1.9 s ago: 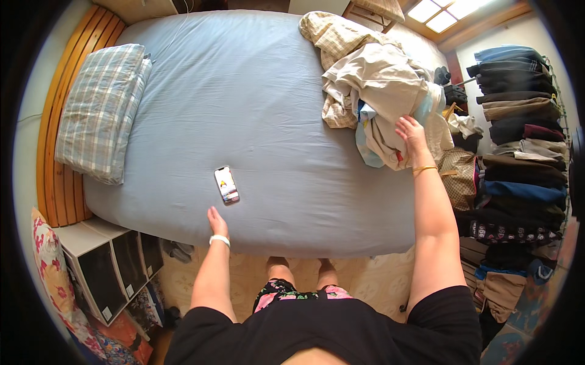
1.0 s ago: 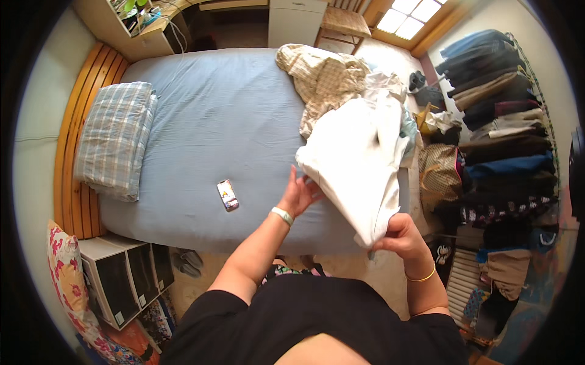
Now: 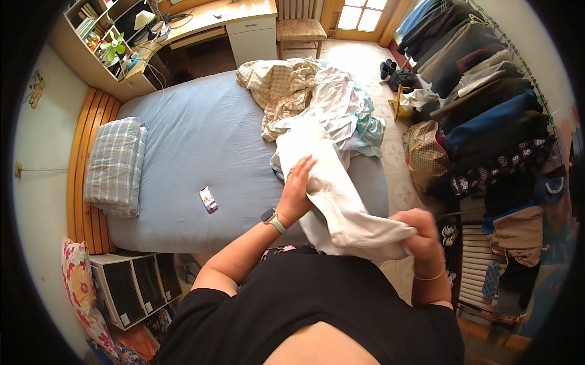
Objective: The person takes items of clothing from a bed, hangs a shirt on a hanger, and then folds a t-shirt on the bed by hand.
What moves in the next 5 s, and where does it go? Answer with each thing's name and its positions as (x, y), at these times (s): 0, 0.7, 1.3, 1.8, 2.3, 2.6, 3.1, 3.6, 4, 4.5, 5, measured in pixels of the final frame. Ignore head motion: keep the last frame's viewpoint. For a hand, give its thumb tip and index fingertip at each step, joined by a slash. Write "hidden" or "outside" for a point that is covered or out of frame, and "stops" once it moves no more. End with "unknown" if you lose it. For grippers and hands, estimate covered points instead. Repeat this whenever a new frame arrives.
white printed t-shirt: (336, 201) (364, 75) (341, 217) (347, 252) (412, 290) (428, 274) (456, 233) (461, 195) (456, 154) (445, 102) (430, 63)
left hand: (319, 189)/(316, 160) (275, 87)/(277, 87) (270, 171)/(276, 170) (302, 243)/(300, 244) (356, 279)/(352, 274) (394, 244)/(395, 242) (451, 197)/(451, 197) (464, 170)/(461, 170) (458, 149)/(455, 149) (444, 88)/(442, 88) (425, 51)/(423, 52)
right hand: (399, 236)/(385, 232) (439, 141)/(433, 131) (418, 206)/(411, 200) (407, 296)/(403, 288) (448, 310)/(446, 303) (463, 295)/(462, 289) (470, 274)/(469, 270) (474, 221)/(470, 220) (478, 137)/(475, 130) (474, 44)/(472, 39) (479, 22)/(485, 28)

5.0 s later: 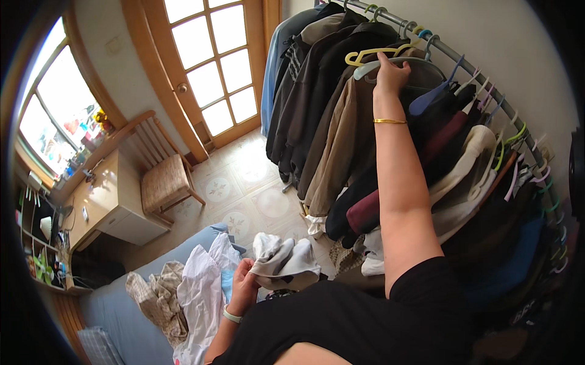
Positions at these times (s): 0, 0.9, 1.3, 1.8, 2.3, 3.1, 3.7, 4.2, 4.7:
white printed t-shirt: (283, 259) (255, 192) (258, 178) (249, 178) (257, 184) (283, 193) (371, 249) (372, 170) (398, 113)
pale blue plastic hanger: (400, 62) (349, 181) (302, 136) (252, 159) (268, 178) (294, 165) (401, 207) (392, 132) (451, 77)
left hand: (256, 266)/(255, 265) (245, 167)/(248, 161) (251, 151)/(258, 148) (233, 142)/(235, 139) (232, 146)/(235, 142) (261, 161)/(261, 153) (411, 182)/(417, 168) (387, 136)/(392, 142) (365, 139)/(365, 130)
right hand: (382, 53)/(399, 59) (352, 205)/(354, 211) (316, 152)/(302, 170) (276, 187)/(293, 190) (283, 201)/(296, 207) (328, 244)/(339, 224) (412, 294)/(420, 268) (400, 229)/(412, 183) (466, 110)/(470, 90)

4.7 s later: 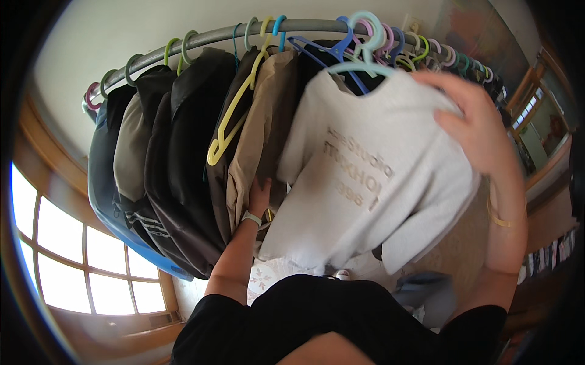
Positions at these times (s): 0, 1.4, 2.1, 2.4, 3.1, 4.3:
turquoise and white t-shirt: hidden (410, 360) (451, 344) (459, 308) (492, 300) (520, 251)
left hand: (269, 178)/(256, 170) (322, 267)/(325, 264) (434, 267)/(425, 271) (453, 297)/(443, 305) (489, 284)/(489, 285) (522, 237)/(520, 239)
right hand: (446, 115)/(423, 80) (378, 360)/(378, 359) (449, 322)/(441, 325) (461, 293)/(453, 296) (491, 302)/(491, 300) (529, 263)/(526, 260)

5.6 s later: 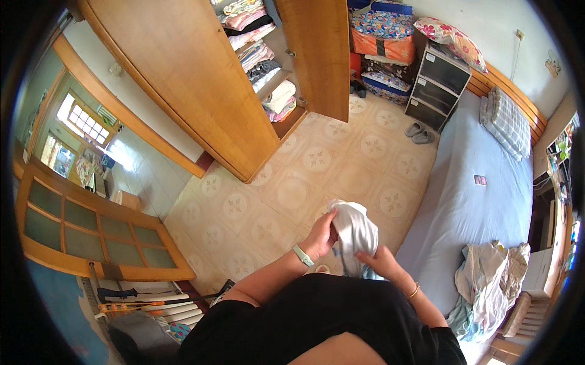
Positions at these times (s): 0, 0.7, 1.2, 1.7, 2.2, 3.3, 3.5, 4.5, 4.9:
turquoise and white t-shirt: (355, 235) (347, 245) (349, 228) (366, 220) (344, 206) (374, 238) (384, 246) (359, 216) (359, 211)
left hand: (338, 210)/(349, 210) (330, 239)/(330, 235) (291, 207)/(297, 212) (316, 199)/(329, 202) (305, 177)/(318, 178) (397, 242)/(400, 243) (420, 300)/(416, 303) (358, 241)/(356, 224) (315, 208)/(318, 203)
right hand: (357, 255)/(363, 253) (352, 240)/(351, 236) (399, 221)/(396, 220) (394, 228)/(400, 208) (384, 200)/(381, 200) (356, 229)/(352, 221) (353, 220)/(349, 210) (342, 219)/(341, 201) (371, 206)/(371, 197)

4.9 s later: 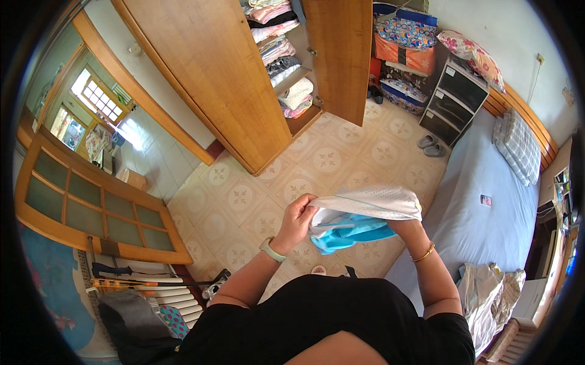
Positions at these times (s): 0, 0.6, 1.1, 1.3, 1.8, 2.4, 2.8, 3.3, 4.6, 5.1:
turquoise and white t-shirt: (361, 217) (336, 237) (327, 254) (348, 244) (363, 216) (358, 233) (361, 226) (339, 261) (343, 238) (348, 247)
left hand: (318, 209)/(321, 204) (318, 217)/(320, 208) (344, 250)/(348, 238) (337, 233)/(338, 222) (342, 223)/(340, 208) (333, 229)/(332, 223) (330, 233)/(326, 230) (358, 256)/(363, 258) (317, 220)/(319, 219) (345, 241)/(353, 232)
right hand: (373, 214)/(375, 204) (349, 224)/(337, 228) (329, 256)/(305, 244) (369, 250)/(338, 228) (396, 210)/(369, 199) (369, 219)/(353, 215) (383, 208)/(368, 205) (351, 282)/(335, 276) (360, 231)/(350, 236) (347, 252)/(329, 238)

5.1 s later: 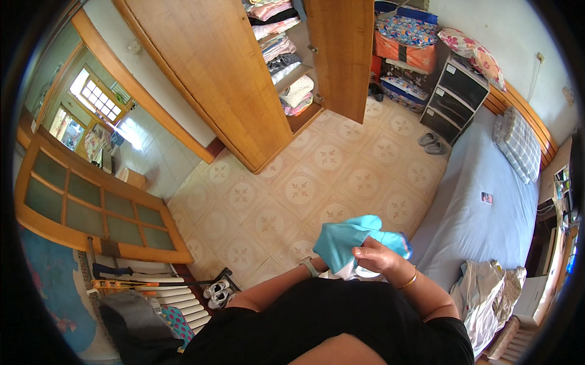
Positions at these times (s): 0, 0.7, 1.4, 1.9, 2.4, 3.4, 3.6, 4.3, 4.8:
turquoise and white t-shirt: (355, 245) (326, 206) (341, 212) (352, 240) (435, 213) (490, 172) (502, 187) (533, 204) (542, 194)
left hand: (351, 238)/(358, 228) (239, 181)/(268, 171) (253, 177)/(248, 171) (330, 225)/(342, 216) (407, 178)/(415, 177) (511, 162)/(514, 166) (523, 169)/(524, 171) (548, 180)/(547, 180) (550, 170)/(548, 172)
right hand: (355, 250)/(336, 235) (378, 220)/(385, 200) (402, 246)/(408, 241) (370, 247)/(382, 244) (472, 223)/(477, 224) (459, 181)/(464, 183) (473, 186)/(474, 191) (513, 234)/(519, 229) (539, 242)/(541, 241)

